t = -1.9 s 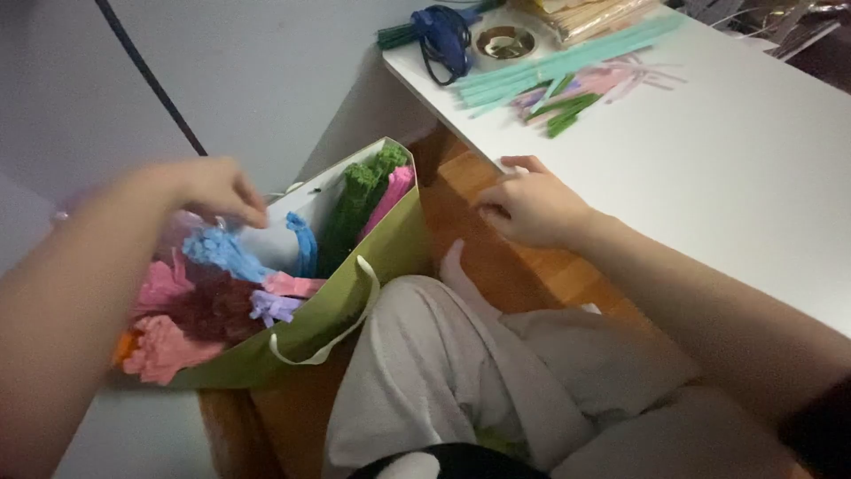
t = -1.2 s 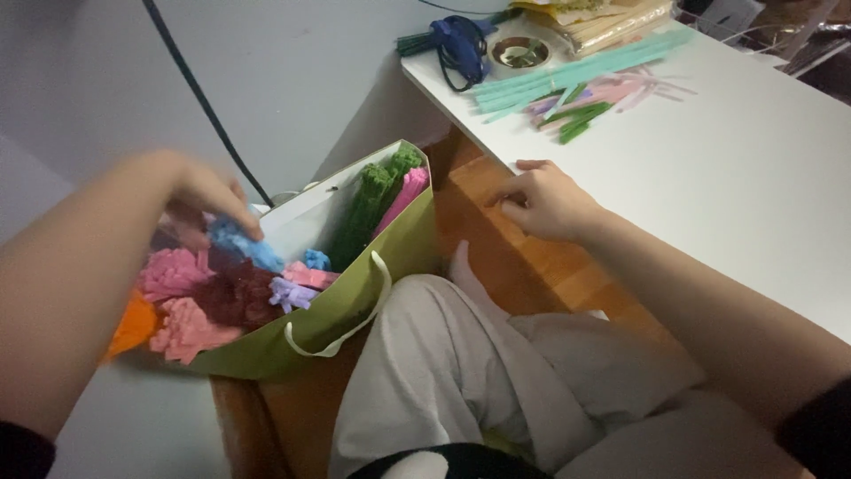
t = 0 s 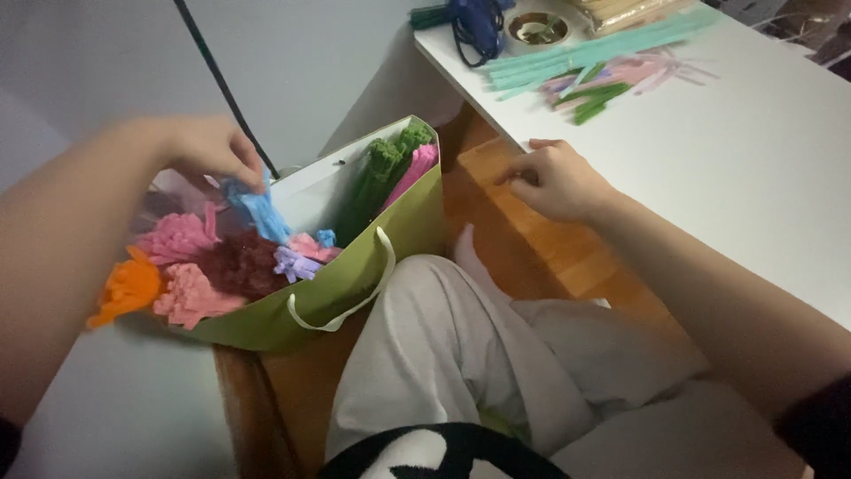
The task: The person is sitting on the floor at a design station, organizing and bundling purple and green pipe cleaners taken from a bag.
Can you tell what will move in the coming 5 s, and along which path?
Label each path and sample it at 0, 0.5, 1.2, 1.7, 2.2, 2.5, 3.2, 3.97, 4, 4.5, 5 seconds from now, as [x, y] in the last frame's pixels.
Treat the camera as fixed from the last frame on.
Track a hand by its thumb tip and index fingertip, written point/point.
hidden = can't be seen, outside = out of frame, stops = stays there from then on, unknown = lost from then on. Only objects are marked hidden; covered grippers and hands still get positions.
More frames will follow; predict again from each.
left hand: [254, 191]/[255, 189] [220, 212]/[213, 185] [210, 273]/[203, 250] [216, 299]/[190, 264] [201, 287]/[194, 283] [176, 265]/[170, 275] [194, 333]/[211, 348] [205, 337]/[192, 335] [203, 336]/[197, 335] [249, 298]/[226, 306] [275, 293]/[271, 308]
right hand: [521, 182]/[509, 190] [525, 180]/[510, 189] [524, 185]/[511, 183] [527, 181]/[511, 184] [527, 182]/[510, 183] [532, 182]/[516, 182] [530, 179]/[513, 177] [511, 183]/[498, 178] [506, 184]/[492, 177] [367, 335]/[367, 325] [336, 275]/[337, 255]

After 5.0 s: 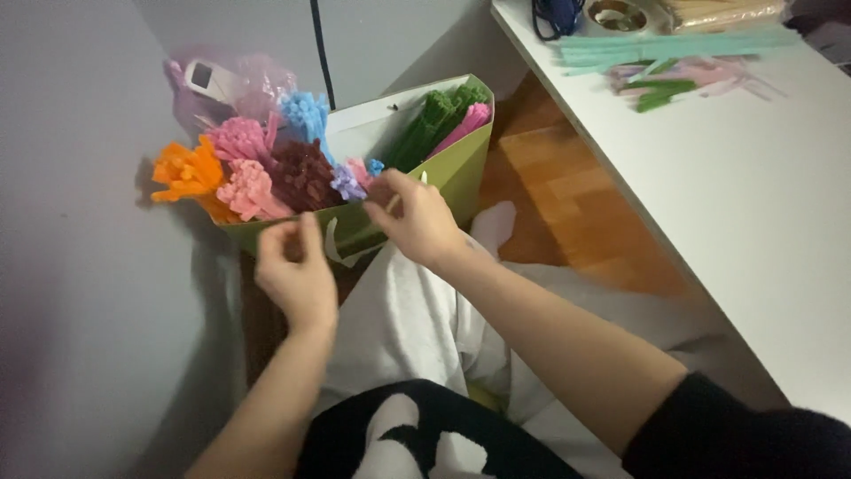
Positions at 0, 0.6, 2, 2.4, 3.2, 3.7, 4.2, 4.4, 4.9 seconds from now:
purple pipe cleaner bundle: [348, 182] [350, 192] [716, 132] outside outside outside outside outside outside
left hand: [308, 214]/[300, 229] [352, 220]/[348, 207] [645, 190]/[646, 123] outside outside outside outside outside outside
right hand: [367, 213]/[372, 195] [355, 207]/[356, 186] outside outside outside outside outside outside outside

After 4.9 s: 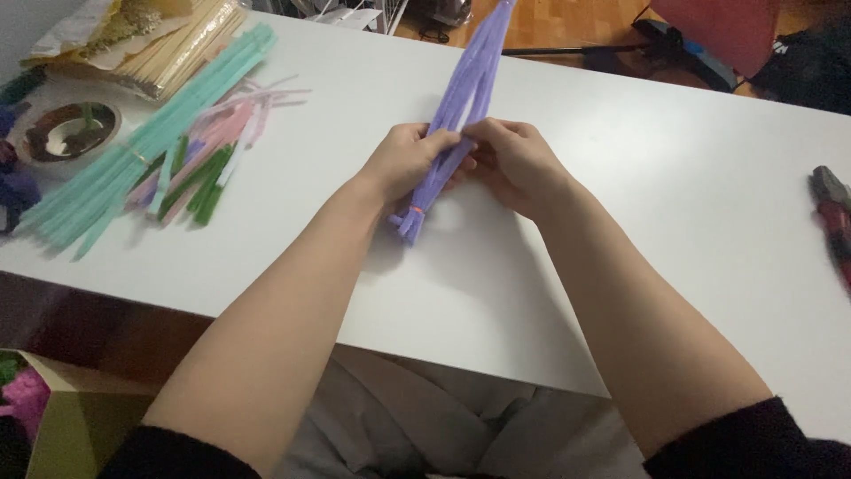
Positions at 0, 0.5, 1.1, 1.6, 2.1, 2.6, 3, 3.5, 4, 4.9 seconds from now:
purple pipe cleaner bundle: [456, 120] [455, 117] [450, 120] [463, 122] [461, 129] [462, 129] [461, 132] stops
left hand: [460, 135]/[453, 149] [459, 142]/[446, 153] [469, 150]/[451, 149] [466, 140]/[455, 154] [472, 149]/[459, 163] [465, 149]/[452, 162] [465, 134]/[465, 151] [461, 146]/[456, 162] [458, 150]/[452, 166] [465, 155]/[454, 168]

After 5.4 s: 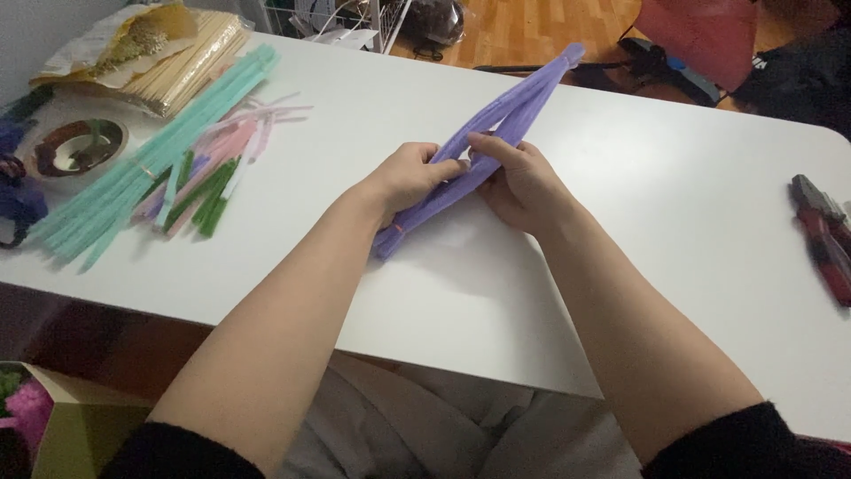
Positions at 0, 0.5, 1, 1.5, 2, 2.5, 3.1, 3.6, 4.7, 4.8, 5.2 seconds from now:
left hand: [469, 173]/[455, 181] [466, 139]/[460, 172] [453, 138]/[454, 160] [461, 154]/[448, 163] [460, 152]/[449, 163] [463, 152]/[452, 163] [460, 152]/[452, 166] [457, 143]/[447, 168] [469, 160]/[449, 164] [461, 146]/[449, 166] [446, 138]/[448, 163]

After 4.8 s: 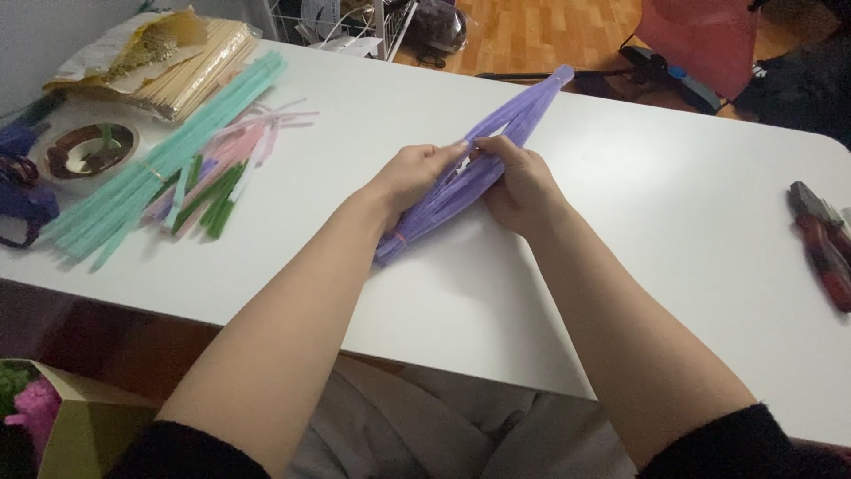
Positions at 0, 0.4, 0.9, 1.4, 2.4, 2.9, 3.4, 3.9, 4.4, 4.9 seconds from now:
purple pipe cleaner bundle: [473, 165] [473, 162] [472, 167] [472, 164] [469, 168] [467, 178] [466, 181] [460, 182] stops
left hand: [467, 153]/[456, 173] [453, 146]/[455, 171] [476, 161]/[463, 169] [459, 141]/[458, 171] [480, 146]/[480, 158] [488, 157]/[478, 169] [483, 174]/[472, 160] [476, 171]/[472, 161] [470, 164]/[464, 158] [474, 170]/[469, 161]
right hand: [484, 145]/[481, 156] [491, 145]/[482, 145] [484, 143]/[481, 148] [487, 145]/[482, 153] [499, 142]/[487, 137] [486, 154]/[479, 139] [479, 152]/[477, 138] [482, 156]/[478, 146] [486, 157]/[484, 144] [490, 156]/[484, 154]

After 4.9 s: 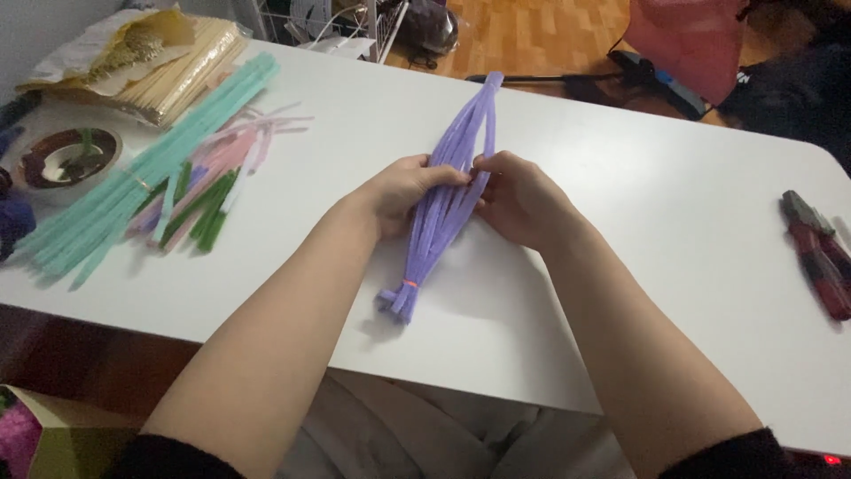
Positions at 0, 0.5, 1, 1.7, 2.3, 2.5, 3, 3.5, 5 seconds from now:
purple pipe cleaner bundle: [448, 196] [448, 198] [446, 196] [443, 198] [434, 190] [436, 193] [439, 193] [439, 195] [430, 194]
left hand: [465, 181]/[458, 170] [462, 180]/[450, 171] [463, 173]/[447, 170] [470, 179]/[456, 178] [459, 168]/[444, 154] [458, 173]/[444, 157] [466, 173]/[455, 156] [466, 173]/[455, 159] [462, 171]/[447, 156]
right hand: [482, 167]/[475, 164] [477, 169]/[484, 161] [473, 158]/[460, 159] [466, 157]/[454, 160] [465, 164]/[457, 156] [465, 168]/[453, 159] [464, 158]/[453, 161] stops

